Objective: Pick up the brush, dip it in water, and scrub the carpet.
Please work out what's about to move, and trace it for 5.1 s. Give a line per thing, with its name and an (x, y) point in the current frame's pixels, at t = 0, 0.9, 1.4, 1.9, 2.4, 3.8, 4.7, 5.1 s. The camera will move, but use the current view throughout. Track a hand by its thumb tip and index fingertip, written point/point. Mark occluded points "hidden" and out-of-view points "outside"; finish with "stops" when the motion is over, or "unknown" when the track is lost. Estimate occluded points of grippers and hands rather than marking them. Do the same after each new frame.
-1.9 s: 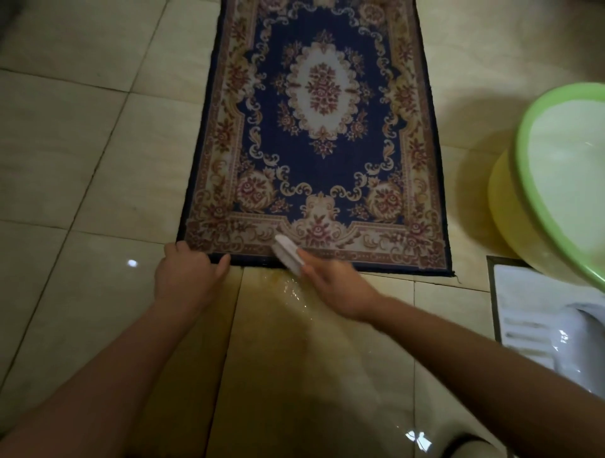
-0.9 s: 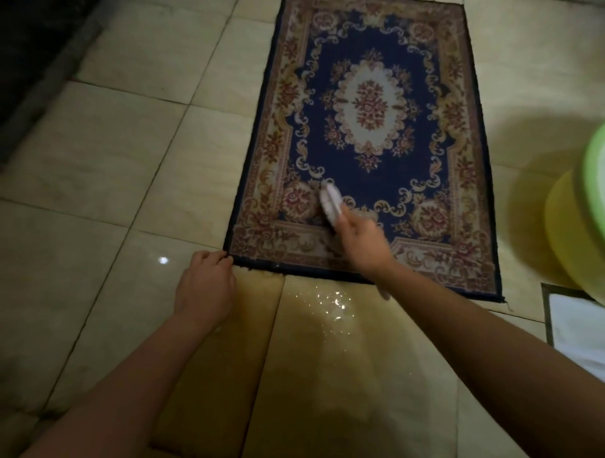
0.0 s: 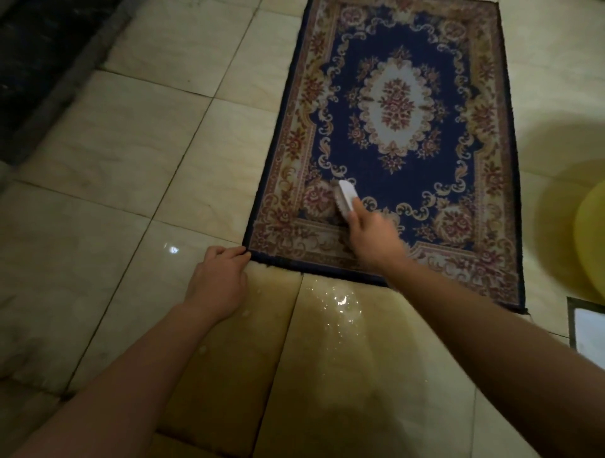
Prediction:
white scrub brush: (347, 200) (377, 242) (359, 278) (342, 266) (322, 239) (503, 269) (488, 241) (477, 237)
left hand: (242, 265)/(249, 245) (279, 270)/(253, 261) (298, 268)/(253, 261) (291, 264)/(255, 261) (253, 260)/(248, 265) (356, 289)/(352, 258) (356, 287)/(355, 257) (344, 288)/(341, 258)
right hand: (346, 213)/(350, 197) (387, 254)/(385, 230) (371, 292)/(368, 263) (358, 273)/(348, 252) (336, 242)/(325, 243) (524, 277)/(513, 255) (491, 253)/(490, 233) (477, 247)/(478, 232)

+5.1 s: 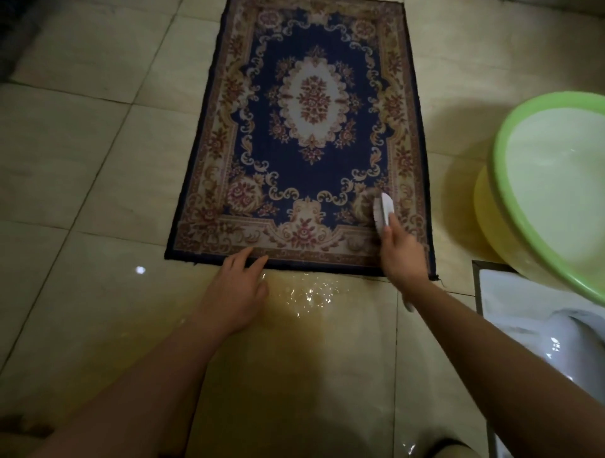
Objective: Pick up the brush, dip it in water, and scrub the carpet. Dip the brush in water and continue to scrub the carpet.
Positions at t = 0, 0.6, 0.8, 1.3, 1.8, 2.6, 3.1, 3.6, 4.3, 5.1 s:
white scrub brush: (385, 214) (274, 264) (318, 220) (309, 209) (250, 227) (241, 232) (558, 151) (553, 223) outside (362, 272)
left hand: (267, 275)/(265, 248) (247, 276)/(248, 251) (230, 276)/(226, 255) (180, 276)/(163, 250) (168, 274)/(170, 245) (176, 269)/(177, 265) (423, 214)/(424, 181) (537, 223)/(544, 199) (500, 217)/(510, 183) (269, 271)/(271, 242)
right hand: (383, 223)/(388, 209) (284, 283)/(281, 256) (329, 224)/(328, 209) (308, 224)/(316, 201) (261, 247)/(261, 219) (253, 235)/(247, 219) (546, 179)/(555, 147) (571, 238)/(555, 232) outside (373, 293)/(372, 263)

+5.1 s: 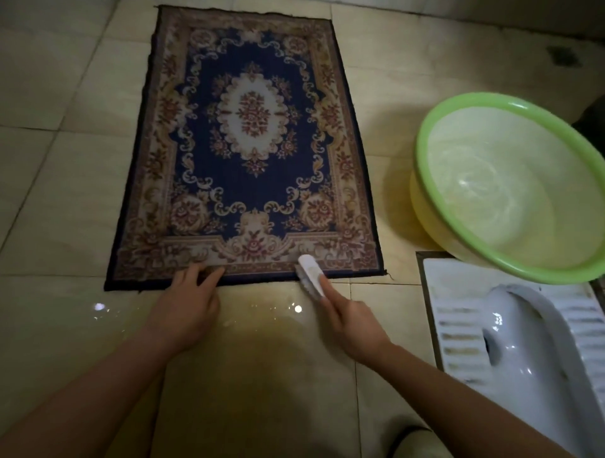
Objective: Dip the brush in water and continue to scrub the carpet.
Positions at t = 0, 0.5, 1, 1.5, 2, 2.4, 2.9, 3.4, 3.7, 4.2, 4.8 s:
white scrub brush: (311, 277) (363, 241) (331, 250) (264, 281) (270, 254) (267, 263) (269, 238) (277, 219) (204, 276) (217, 219) (126, 296)
left hand: (219, 288)/(220, 259) (217, 289)/(220, 258) (218, 291)/(220, 259) (218, 292)/(219, 260) (218, 291)/(218, 258) (217, 292)/(218, 258) (200, 292)/(192, 259) (132, 300)/(121, 280) (128, 301)/(122, 279) (123, 301)/(119, 272) (107, 305)/(98, 272)
right hand: (323, 296)/(321, 267) (365, 259)/(370, 239) (335, 273)/(341, 248) (276, 301)/(272, 273) (285, 268)/(280, 244) (282, 275)/(276, 252) (282, 246)/(279, 228) (284, 229)/(285, 217) (218, 285)/(212, 267) (225, 231)/(228, 214) (149, 320)/(139, 293)

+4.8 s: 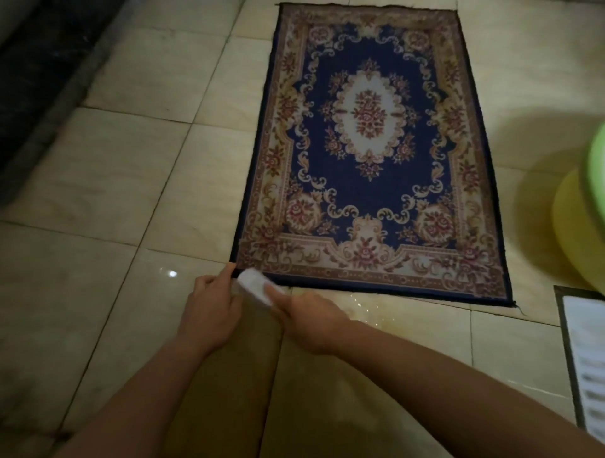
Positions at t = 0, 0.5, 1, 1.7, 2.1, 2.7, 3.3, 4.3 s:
white scrub brush: (258, 288) (277, 246) (268, 264) (253, 283) (248, 275) (355, 222) (282, 283) (361, 290)
left hand: (238, 293)/(231, 261) (229, 291)/(230, 259) (229, 288)/(229, 255) (220, 280)/(227, 246) (222, 274)/(227, 237) (243, 268)/(239, 238) (241, 272)/(239, 244) (290, 274)/(245, 249)
right hand: (278, 316)/(267, 286) (294, 255)/(289, 233) (281, 285)/(273, 262) (270, 289)/(258, 271) (266, 277)/(256, 263) (362, 239)/(363, 219) (300, 293)/(290, 272) (376, 311)/(368, 280)

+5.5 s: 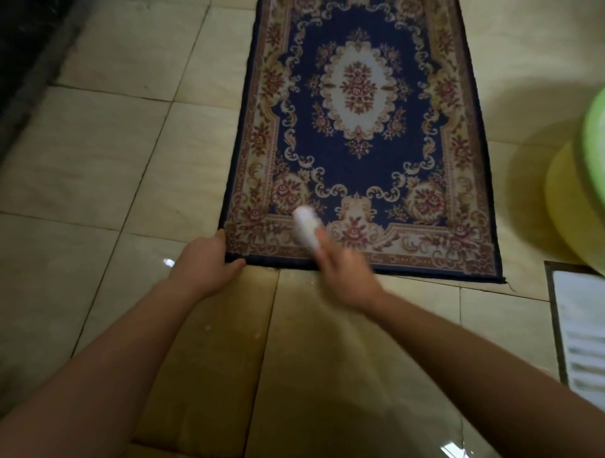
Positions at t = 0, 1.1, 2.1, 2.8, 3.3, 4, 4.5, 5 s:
white scrub brush: (308, 229) (297, 234) (455, 254) (454, 214) (408, 222) (372, 215) (360, 206) (299, 229)
left hand: (244, 253)/(227, 238) (221, 245)/(209, 243) (335, 277)/(332, 243) (329, 276)/(332, 243) (279, 276)/(270, 250) (246, 273)/(242, 262) (241, 266)/(245, 253) (221, 264)/(223, 239)
right hand: (319, 248)/(318, 222) (310, 242)/(302, 222) (466, 270)/(461, 247) (467, 222)/(460, 208) (417, 238)/(412, 223) (387, 219)/(379, 214) (363, 219)/(363, 203) (308, 248)/(308, 223)

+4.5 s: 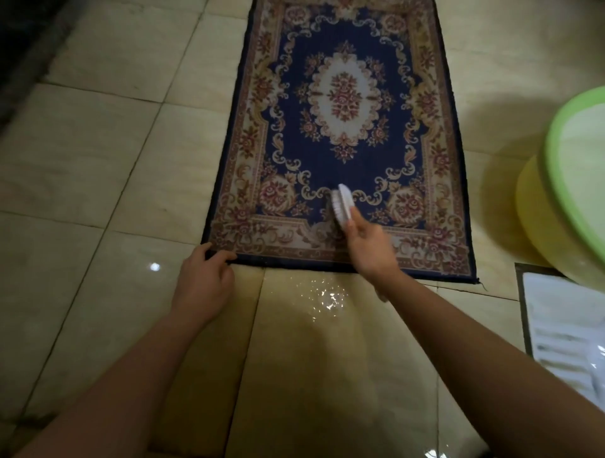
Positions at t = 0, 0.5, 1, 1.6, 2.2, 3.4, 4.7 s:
white scrub brush: (343, 208) (284, 228) (219, 270) (252, 233) (462, 248) (400, 244) (308, 244)
left hand: (227, 264)/(231, 252) (207, 262)/(210, 238) (193, 249)/(201, 234) (202, 219)/(199, 217) (305, 268)/(302, 239) (305, 269)/(301, 240) (227, 269)/(211, 256)
right hand: (346, 219)/(347, 205) (293, 247)/(293, 223) (233, 286)/(226, 269) (266, 242)/(261, 224) (461, 268)/(473, 243) (405, 262)/(410, 238) (315, 259)/(316, 234)

